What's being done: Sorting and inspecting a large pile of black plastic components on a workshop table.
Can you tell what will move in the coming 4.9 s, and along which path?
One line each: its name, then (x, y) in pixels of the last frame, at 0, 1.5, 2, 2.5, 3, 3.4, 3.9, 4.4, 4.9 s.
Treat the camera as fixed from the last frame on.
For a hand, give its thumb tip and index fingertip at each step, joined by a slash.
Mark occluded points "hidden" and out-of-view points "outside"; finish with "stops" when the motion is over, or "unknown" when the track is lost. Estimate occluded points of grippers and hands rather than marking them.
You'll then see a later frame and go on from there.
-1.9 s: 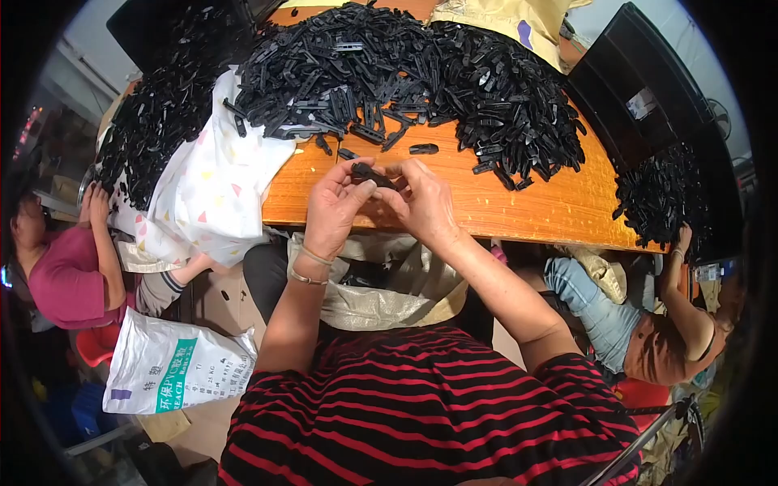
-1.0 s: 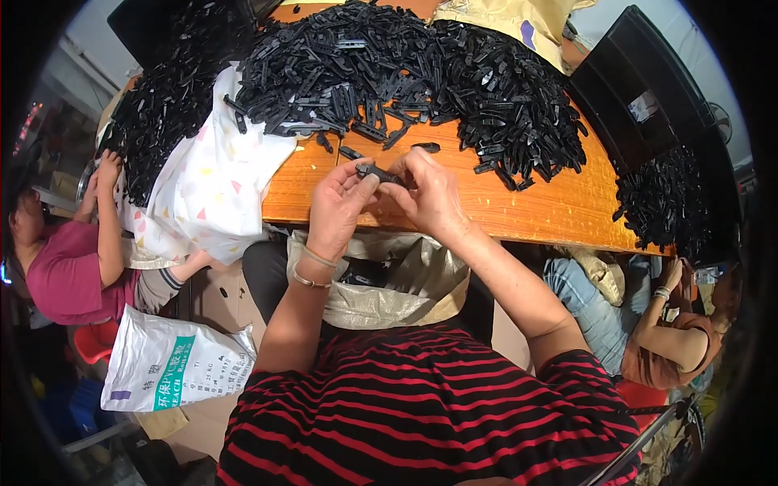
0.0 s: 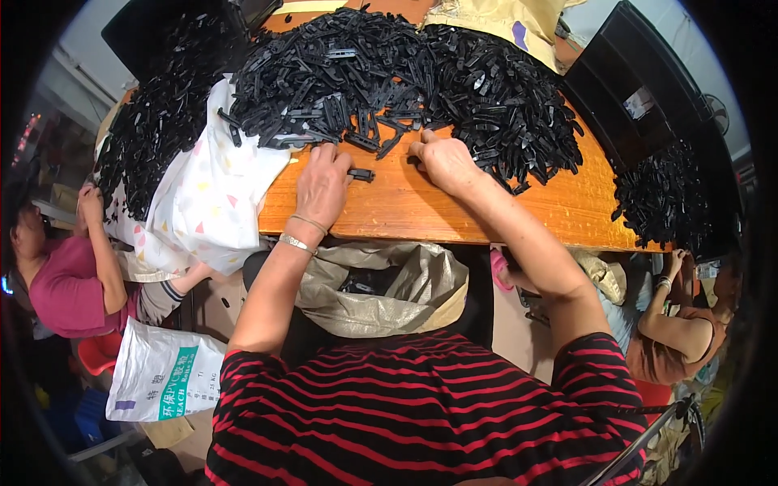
short black plastic clip piece: (416, 160) (382, 174) (375, 184) (381, 184) hidden hidden hidden hidden hidden
long black plastic clip piece: (389, 146) (389, 146) (389, 146) (389, 146) (389, 146) (394, 139) (396, 169) (381, 175) (374, 170)
short black plastic clip piece: hidden hidden hidden hidden hidden (447, 180) (423, 175) (395, 166) (394, 168)
left hand: (348, 171)/(349, 160) (378, 184)/(371, 167) (381, 190)/(371, 163) (377, 193)/(372, 168) (361, 231)/(364, 222) (387, 151)/(383, 144) (384, 172)/(379, 169) (389, 185)/(384, 176) (382, 174)/(384, 165)
right hand: (423, 160)/(419, 152) (388, 183)/(389, 170) (386, 191)/(387, 174) (382, 191)/(386, 165) (452, 193)/(455, 181) (458, 179)/(450, 170) (432, 182)/(430, 168) (395, 177)/(398, 173) (397, 179)/(396, 167)

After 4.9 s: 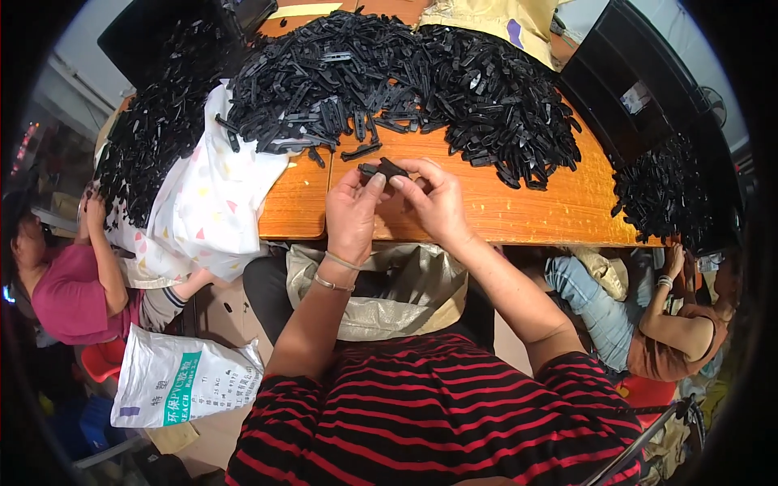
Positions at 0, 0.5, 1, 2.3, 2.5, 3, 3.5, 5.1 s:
long black plastic clip piece: (360, 152) (360, 152) (360, 152) (372, 154) (391, 161) (378, 173) (372, 171) hidden
short black plastic clip piece: hidden hidden hidden (426, 164) (402, 163) (401, 163) (392, 170) hidden
left hand: (380, 175)/(382, 167) (380, 175)/(380, 157) (379, 189)/(375, 164) (362, 162)/(358, 153) (389, 173)/(389, 164) (391, 184)/(390, 163) (385, 180)/(381, 148) (365, 128)/(361, 118)
right hand: (396, 180)/(394, 168) (397, 179)/(393, 161) (385, 194)/(390, 169) (431, 169)/(435, 157) (405, 170)/(407, 163) (406, 173)/(399, 164) (396, 181)/(397, 165) (424, 149)/(419, 138)

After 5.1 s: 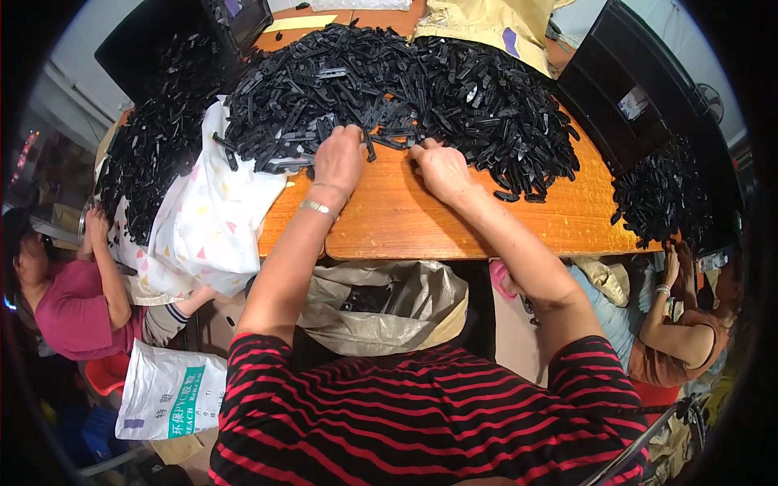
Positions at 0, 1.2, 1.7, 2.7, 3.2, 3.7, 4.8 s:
woven beige sack: (383, 309) (383, 309) (383, 309) (383, 309) (383, 309) (371, 305) (366, 315)
short black plastic clip piece: (416, 160) (378, 172) (377, 183) (364, 199) (373, 256) hidden hidden
long black plastic clip piece: (368, 146) (357, 183) (356, 187) (354, 196) (359, 252) hidden hidden
left hand: (363, 144)/(359, 134) (365, 190)/(357, 174) (367, 193)/(354, 166) (368, 202)/(357, 174) (362, 253)/(363, 237) (321, 289)/(312, 274) (281, 287)/(265, 261)
right hand: (423, 164)/(418, 153) (380, 178)/(384, 163) (379, 195)/(385, 181) (367, 209)/(380, 193) (370, 271)/(385, 249) (400, 309)/(399, 285) (435, 284)/(438, 271)

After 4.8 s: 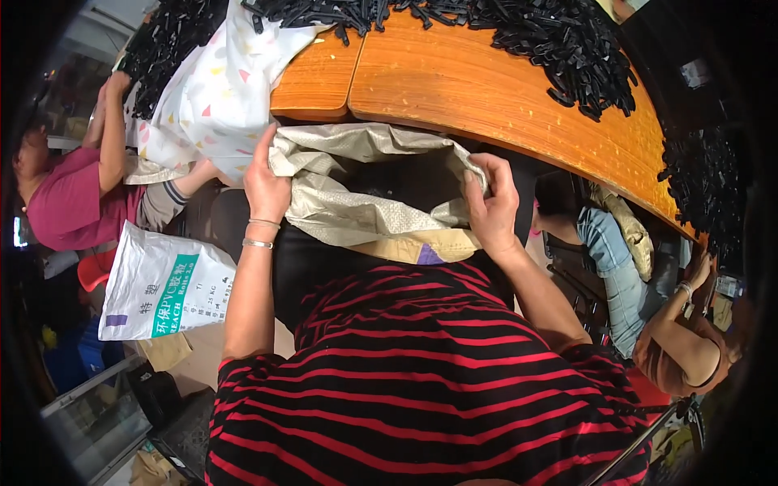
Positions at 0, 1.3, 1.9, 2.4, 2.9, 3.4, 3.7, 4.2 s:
woven beige sack: (379, 194) (369, 176) stops
short black plastic clip piece: hidden hidden hidden hidden hidden hidden (517, 76) (481, 75)
left hand: (287, 158)/(273, 124) (250, 215)/(253, 218) (245, 192)/(249, 194) (253, 225)/(257, 226) (248, 131)/(248, 126) (321, 24)/(307, 5) (351, 22)/outside (402, 50)/(413, 22)
right hand: (466, 176)/(472, 161) (493, 261)/(487, 265) (466, 200)/(463, 203) (468, 219)/(467, 217) (536, 155)/(536, 150) (546, 97)/(552, 78) (519, 83)/(521, 72) (487, 82)/(489, 68)

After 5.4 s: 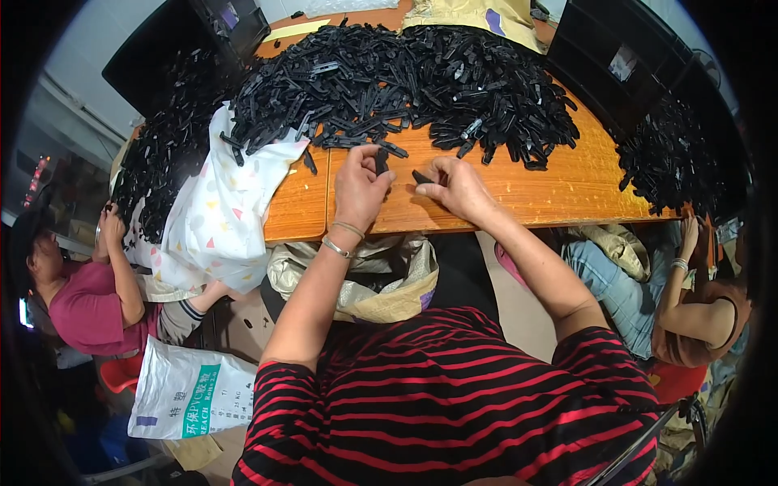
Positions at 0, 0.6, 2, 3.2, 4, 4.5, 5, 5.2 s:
long black plastic clip piece: (381, 162) (382, 187) (378, 194) hidden hidden hidden hidden hidden
short black plastic clip piece: (423, 179) (398, 184) (391, 196) hidden hidden hidden hidden hidden
long black plastic clip piece: hidden (363, 166) (363, 166) (363, 166) (361, 175) (355, 182) (355, 195) (350, 204)
short black plastic clip piece: hidden hidden hidden hidden (420, 151) (380, 177) (380, 193) (375, 206)
left hand: (390, 174)/(376, 155) (391, 198)/(384, 171) (396, 205)/(380, 177) (354, 214)/(355, 209) (364, 181)/(360, 172) (372, 186)/(370, 170) (376, 198)/(373, 181) (363, 208)/(365, 197)
right hand: (420, 194)/(431, 181) (400, 196)/(403, 181) (402, 202)/(404, 192) (448, 173)/(449, 163) (426, 161)/(427, 151) (385, 181)/(381, 167) (376, 208)/(387, 187) (366, 226)/(381, 208)

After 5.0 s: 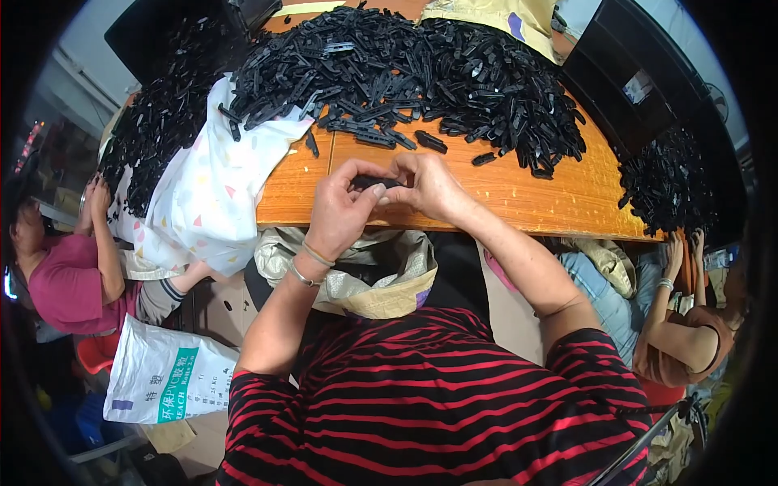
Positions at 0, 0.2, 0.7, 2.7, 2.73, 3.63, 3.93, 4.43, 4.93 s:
short black plastic clip piece: (430, 142) (430, 142) (429, 139) (414, 144) (414, 141) (394, 163) (386, 171) (389, 183) (386, 197)
long black plastic clip piece: hidden hidden (380, 139) (396, 170) (396, 172) (375, 167) (373, 170) (376, 183) (367, 193)
left hand: (384, 187)/(382, 169) (369, 197)/(371, 185) (365, 154)/(369, 142) (387, 153)/(399, 147) (387, 154)/(400, 148) (385, 171)/(381, 156) (393, 178)/(387, 155) (389, 187)/(388, 174) (378, 196)/(379, 183)
right hand: (381, 198)/(393, 178) (369, 215)/(385, 198) (427, 152)/(433, 144) (417, 150)/(417, 137) (416, 149)/(416, 134) (398, 172)/(398, 159) (394, 179)/(396, 163) (378, 191)/(388, 174) (375, 211)/(387, 196)

